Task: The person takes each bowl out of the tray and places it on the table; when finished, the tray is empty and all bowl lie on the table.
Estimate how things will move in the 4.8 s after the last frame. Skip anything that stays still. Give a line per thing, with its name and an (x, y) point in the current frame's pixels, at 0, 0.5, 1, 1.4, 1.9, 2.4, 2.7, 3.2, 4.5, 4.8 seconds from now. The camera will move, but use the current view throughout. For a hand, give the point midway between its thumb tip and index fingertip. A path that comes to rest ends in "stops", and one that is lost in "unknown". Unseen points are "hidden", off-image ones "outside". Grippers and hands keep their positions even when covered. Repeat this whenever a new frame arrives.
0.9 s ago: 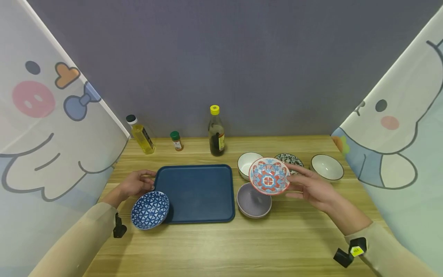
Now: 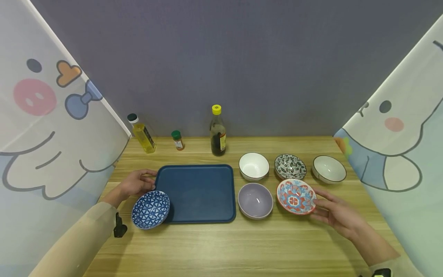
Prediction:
right hand: (318, 199) (316, 204) (318, 208) (316, 207) (315, 183) (253, 173) (217, 179) (175, 198) (161, 205) (160, 206)

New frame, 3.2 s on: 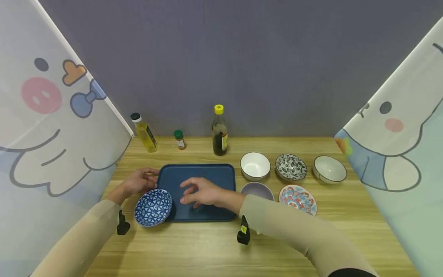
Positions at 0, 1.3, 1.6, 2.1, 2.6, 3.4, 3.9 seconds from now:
blue and white geometric bowl: (154, 208) (154, 207) (154, 207) (155, 208) (161, 206) (195, 180) hidden
right hand: (177, 196) (163, 203) (162, 204) (163, 205) (170, 202) (209, 176) unknown

